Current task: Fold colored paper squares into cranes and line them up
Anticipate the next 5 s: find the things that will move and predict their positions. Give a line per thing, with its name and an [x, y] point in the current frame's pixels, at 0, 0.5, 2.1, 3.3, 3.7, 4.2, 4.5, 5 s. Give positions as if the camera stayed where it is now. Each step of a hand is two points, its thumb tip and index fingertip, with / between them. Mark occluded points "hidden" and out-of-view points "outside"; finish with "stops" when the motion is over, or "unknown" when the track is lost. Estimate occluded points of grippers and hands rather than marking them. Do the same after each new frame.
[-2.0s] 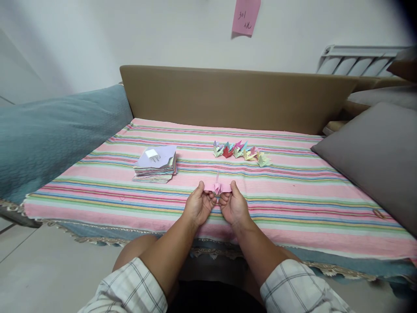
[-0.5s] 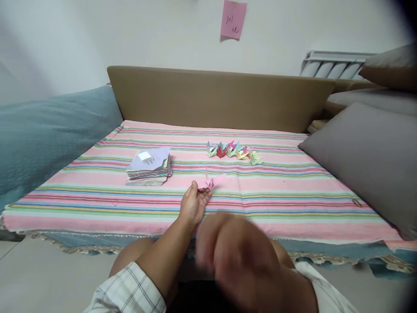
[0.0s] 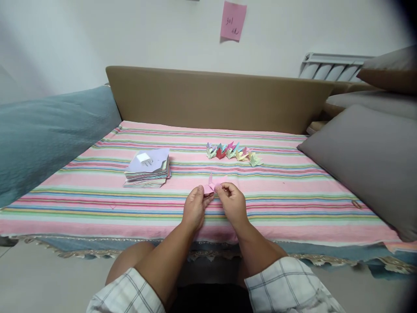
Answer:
pink paper crane: [210, 187] [242, 168] [244, 164] stops
left hand: [203, 185]/[207, 189] [197, 184]/[202, 193] [206, 185]/[207, 195] [165, 176]/[163, 171] [158, 173]/[160, 171] [155, 167]/[157, 169] [156, 168]/[157, 168] [159, 169]/[161, 167]
right hand: [217, 187]/[218, 189] [244, 169]/[244, 171] [244, 167]/[248, 166] [222, 191]/[225, 191] [221, 191]/[222, 191] stops

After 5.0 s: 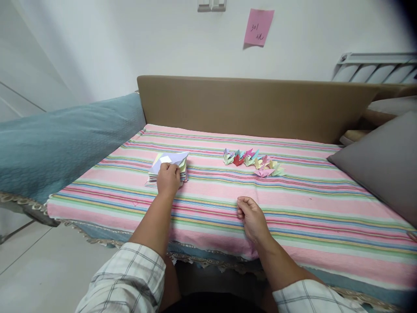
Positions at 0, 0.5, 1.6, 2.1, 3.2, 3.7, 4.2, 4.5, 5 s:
pale green paper square: hidden hidden [174, 150] [223, 165] [236, 203] [239, 203] [231, 200] [227, 207] [228, 208]
left hand: [178, 170]/[179, 168] [170, 162]/[171, 161] [167, 151]/[164, 153] [210, 180]/[210, 176] unknown
right hand: [237, 199]/[239, 201] [237, 200]/[238, 201] [237, 200]/[238, 201] [246, 193]/[245, 191] [245, 206]/[240, 200] [244, 207]/[240, 200] [234, 214]/[227, 202] [236, 214]/[227, 205] [249, 219]/[238, 206]

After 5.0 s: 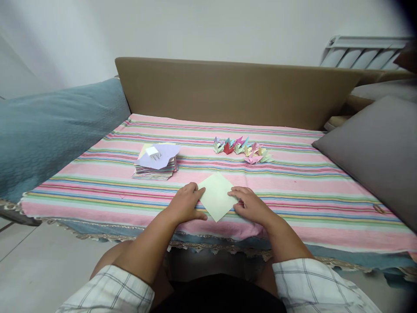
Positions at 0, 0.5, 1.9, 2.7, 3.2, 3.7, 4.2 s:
left hand: [205, 220]/[207, 190] [201, 212]/[201, 190] [201, 191]/[201, 191] [198, 202]/[202, 199] [199, 202]/[192, 202] [200, 197]/[192, 201] [209, 201]/[210, 193]
right hand: [237, 205]/[227, 194] [236, 207]/[229, 193] [228, 213]/[226, 191] [234, 207]/[226, 201] [237, 201]/[236, 202] [236, 194]/[241, 201] [235, 196]/[242, 202]

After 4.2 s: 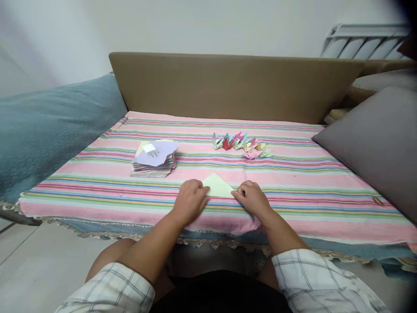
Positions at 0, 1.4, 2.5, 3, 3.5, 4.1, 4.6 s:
left hand: [208, 197]/[208, 189] [200, 211]/[200, 195] [195, 193]/[191, 195] [195, 194]/[192, 195] [194, 194]/[192, 195] [187, 193]/[189, 190] [185, 192]/[190, 187]
right hand: [234, 192]/[241, 198] [243, 201]/[238, 199] unknown

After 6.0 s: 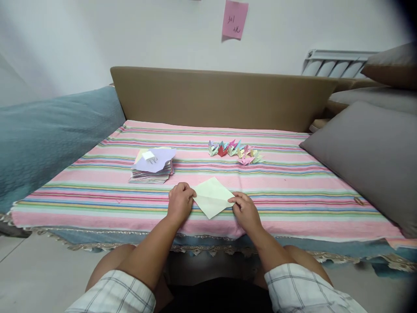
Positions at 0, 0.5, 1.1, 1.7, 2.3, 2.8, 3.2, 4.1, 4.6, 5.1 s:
pale green paper square: [212, 197] [212, 194] [213, 192] [212, 195] [212, 196] [209, 190] stops
left hand: [189, 197]/[195, 197] [219, 227]/[222, 212] [197, 201]/[200, 202] [201, 206]/[207, 203] [199, 206]/[203, 197] [195, 201]/[191, 197] [192, 193]/[188, 196] [217, 215]/[218, 199] [220, 221]/[217, 199] [219, 220]/[217, 199]
right hand: [236, 204]/[228, 201] [236, 205]/[227, 200] [227, 209]/[223, 207] [222, 213]/[216, 204] [230, 205]/[224, 196] [231, 198]/[229, 195] [230, 195]/[231, 197] [229, 194]/[234, 199] [229, 194]/[231, 191] [225, 206]/[218, 193]

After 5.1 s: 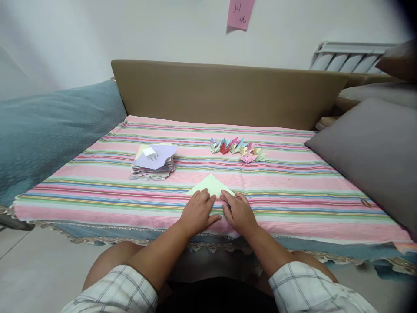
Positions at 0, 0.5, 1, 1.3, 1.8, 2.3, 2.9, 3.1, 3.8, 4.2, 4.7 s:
pale green paper square: [211, 186] [211, 187] [211, 187] [211, 188] [212, 188] [212, 187] [212, 188] [212, 196] [211, 189] stops
left hand: [220, 218]/[218, 197] [219, 217]/[217, 198] [213, 214]/[209, 195] [196, 206]/[192, 197] [190, 194]/[186, 192] [195, 196]/[194, 188] [188, 194]/[194, 193] [194, 195]/[195, 195] [212, 215]/[213, 215] [201, 203]/[201, 207] [190, 195]/[193, 195]
right hand: [226, 205]/[219, 191] [237, 199]/[233, 192] [228, 206]/[222, 199] [227, 205]/[223, 198] [231, 197]/[232, 190] [231, 196]/[230, 190] [237, 198]/[230, 197] [235, 198]/[228, 198] [231, 196]/[227, 192] [228, 199]/[225, 196] [222, 205]/[218, 192]

